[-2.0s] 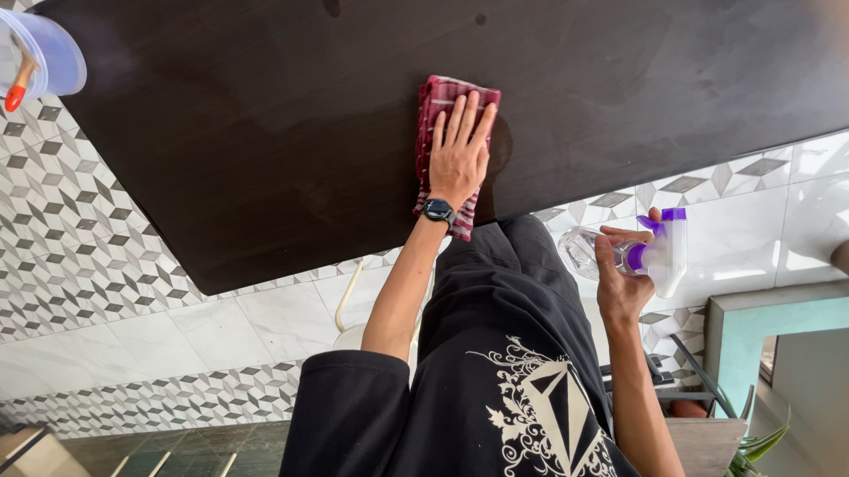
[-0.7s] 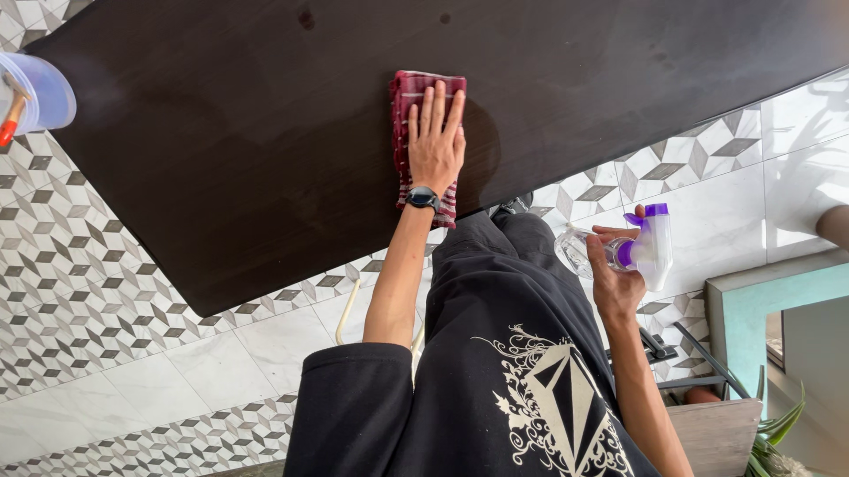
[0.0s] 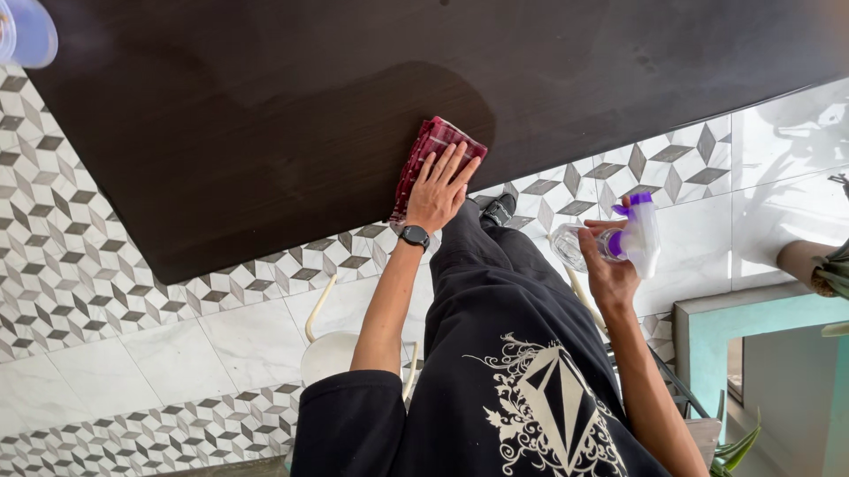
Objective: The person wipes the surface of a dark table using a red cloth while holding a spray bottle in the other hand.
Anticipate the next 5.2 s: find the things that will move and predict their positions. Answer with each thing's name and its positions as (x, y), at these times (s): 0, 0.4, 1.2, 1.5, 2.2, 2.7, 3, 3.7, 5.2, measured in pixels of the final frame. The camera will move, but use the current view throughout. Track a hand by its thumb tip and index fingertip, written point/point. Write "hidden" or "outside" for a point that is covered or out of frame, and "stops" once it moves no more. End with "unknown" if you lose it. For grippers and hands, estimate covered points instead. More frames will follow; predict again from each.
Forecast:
red plaid cloth: (432, 170) (384, 169) (468, 171) (437, 178) (481, 123) (478, 182) (430, 162) (478, 131) (490, 124)
clear spray bottle with white and purple trigger: (606, 242) (596, 250) (620, 285) (623, 273) (614, 275) (618, 273) (623, 270) (646, 263) (676, 223)
left hand: (464, 181)/(477, 155) (413, 156)/(407, 126) (498, 195)/(521, 169) (466, 201)/(486, 176) (522, 133)/(535, 97) (505, 213)/(532, 191) (466, 168)/(477, 137) (520, 126)/(523, 90) (530, 104)/(523, 70)
right hand: (581, 231)/(591, 230) (570, 239)/(578, 240) (600, 265)/(605, 265) (599, 253)/(606, 257) (590, 262)/(614, 245) (593, 257)/(603, 256) (595, 256)/(603, 258) (620, 255)/(628, 246) (641, 224)/(655, 201)

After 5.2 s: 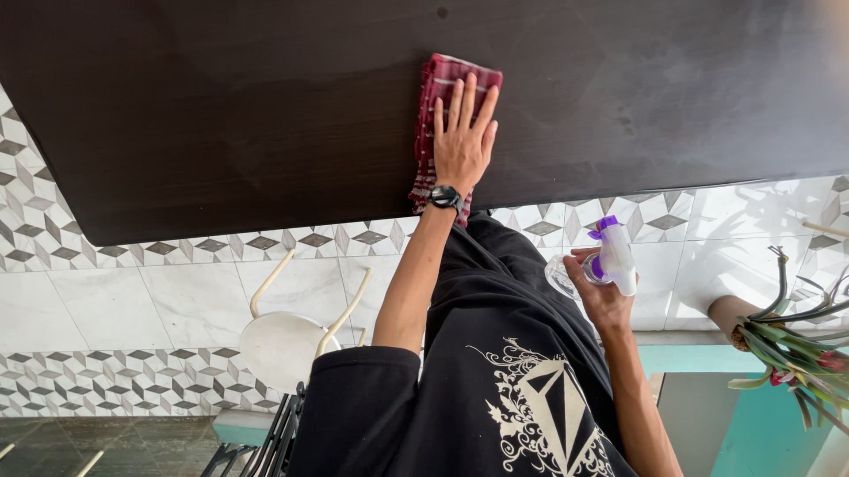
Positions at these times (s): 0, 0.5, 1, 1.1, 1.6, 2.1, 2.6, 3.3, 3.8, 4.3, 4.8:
red plaid cloth: (454, 130) (451, 167) (394, 137) (404, 122) (474, 137) (429, 176) (390, 135) (437, 152) (403, 130) (420, 134) (422, 134)
clear spray bottle with white and purple trigger: (596, 265) (595, 260) (592, 260) (594, 261) (600, 258) (583, 249) (578, 266) (530, 257) (529, 238) (533, 235) (541, 234)
left hand: (496, 121)/(495, 86) (485, 192)/(494, 166) (427, 123)/(426, 90) (437, 103)/(435, 68) (511, 140)/(522, 108) (459, 184)/(460, 157) (425, 114)/(417, 81) (470, 173)/(490, 151) (422, 141)/(437, 96) (412, 187)/(443, 113) (443, 181)/(430, 101)
right hand: (566, 259)/(583, 241) (564, 255)/(576, 249) (561, 255)/(574, 253) (565, 259)/(583, 241) (570, 253)/(581, 252) (552, 246)/(566, 238) (545, 260)/(569, 246) (502, 251)/(532, 234) (506, 228)/(537, 210) (509, 229)/(537, 212) (513, 230)/(536, 218)

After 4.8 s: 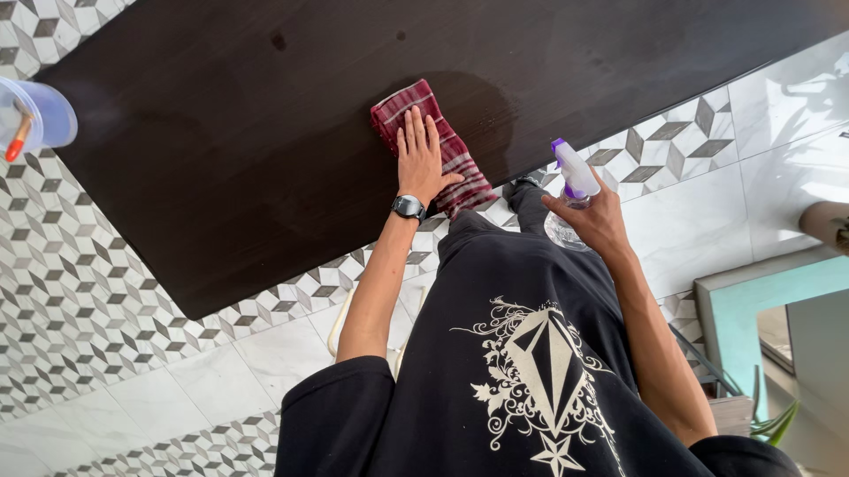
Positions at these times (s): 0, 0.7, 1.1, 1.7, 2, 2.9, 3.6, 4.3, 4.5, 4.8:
red plaid cloth: (430, 146) (403, 162) (411, 164) (410, 152) (409, 137) (428, 164) (424, 117) (388, 176) (396, 143) (436, 112)
clear spray bottle with white and purple trigger: (573, 193) (592, 176) (590, 167) (582, 168) (583, 168) (575, 168) (579, 176) (539, 177) (571, 184) (597, 190)
left hand: (465, 180)/(427, 114) (438, 183)/(377, 124) (425, 172)/(400, 135) (411, 153)/(407, 124) (416, 137)/(412, 104) (443, 174)/(445, 144) (437, 113)/(436, 81) (402, 177)/(386, 145) (409, 143)/(393, 107) (452, 110)/(449, 75)
right hand: (544, 200)/(563, 180) (565, 191)/(580, 156) (564, 186)/(577, 147) (555, 186)/(570, 146) (556, 185)/(573, 156) (546, 186)/(562, 154) (551, 190)/(568, 159) (513, 194)/(530, 166) (543, 198)/(561, 171) (567, 202)/(589, 174)

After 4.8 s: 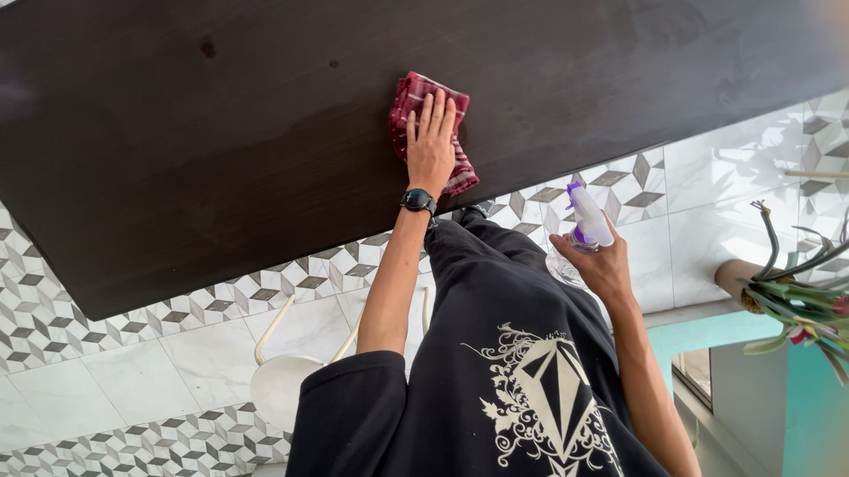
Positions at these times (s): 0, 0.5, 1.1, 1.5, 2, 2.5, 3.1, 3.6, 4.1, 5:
red plaid cloth: (432, 131) (437, 176) (385, 157) (437, 126) (427, 174) (473, 134) (478, 207) (473, 158) (497, 194) (530, 147)
clear spray bottle with white and purple trigger: (581, 232) (576, 224) (584, 229) (592, 238) (605, 221) (668, 184) (676, 129) stops
left hand: (448, 132)/(450, 99) (453, 197)/(454, 162) (400, 155)/(385, 116) (450, 125)/(455, 88) (440, 188)/(438, 147) (485, 139)/(488, 98) (492, 220)/(490, 191) (485, 156)/(479, 123) (513, 208)/(517, 181) (544, 163)/(559, 134)
right hand: (553, 239)/(574, 215) (547, 232)/(570, 209) (558, 234)/(577, 221) (565, 238)/(583, 226) (577, 224)/(601, 196) (635, 191)/(659, 165) (647, 129)/(678, 99) (650, 130)/(671, 109) (647, 123)/(669, 104) (647, 128)/(667, 116)

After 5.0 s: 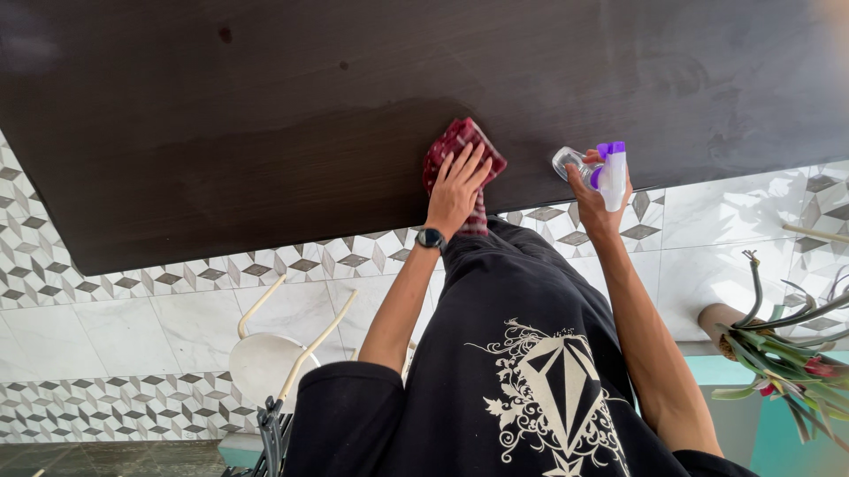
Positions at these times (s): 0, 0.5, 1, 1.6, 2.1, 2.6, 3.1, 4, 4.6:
red plaid cloth: (463, 167) (410, 174) (476, 148) (410, 192) (450, 141) (443, 192) (451, 128) (417, 168) (492, 160)
clear spray bottle with white and purple trigger: (594, 172) (601, 173) (603, 175) (607, 174) stops
left hand: (476, 185)/(490, 159) (422, 183)/(427, 154) (491, 154)/(506, 127) (423, 202)/(430, 176) (465, 148)/(476, 117) (456, 212)/(467, 187) (470, 132)/(472, 97) (434, 169)/(435, 138) (511, 173)/(527, 148)
right hand: (566, 167)/(587, 159) (571, 168)/(592, 150) (572, 172)/(590, 154) (577, 171)/(593, 154) stops

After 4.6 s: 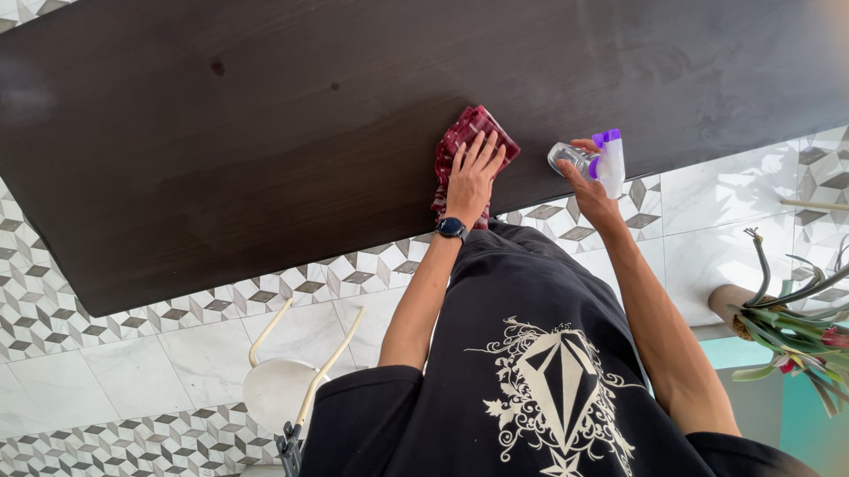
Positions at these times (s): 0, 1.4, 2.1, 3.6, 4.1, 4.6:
red plaid cloth: (471, 162) (459, 138) (406, 179) (433, 144) (491, 155) (401, 185)
clear spray bottle with white and purple trigger: (589, 163) (601, 153) (609, 150) (610, 153) (604, 152) (588, 155)
left hand: (492, 173)/(504, 146) (485, 144)/(500, 120) (422, 180)/(419, 143) (442, 145)/(435, 112) (492, 163)/(502, 137) (405, 184)/(393, 161)
right hand: (559, 163)/(572, 144) (566, 149)/(583, 130) (573, 146)/(588, 128) (577, 150)/(591, 133) (574, 152)/(586, 133) (558, 163)/(578, 129)

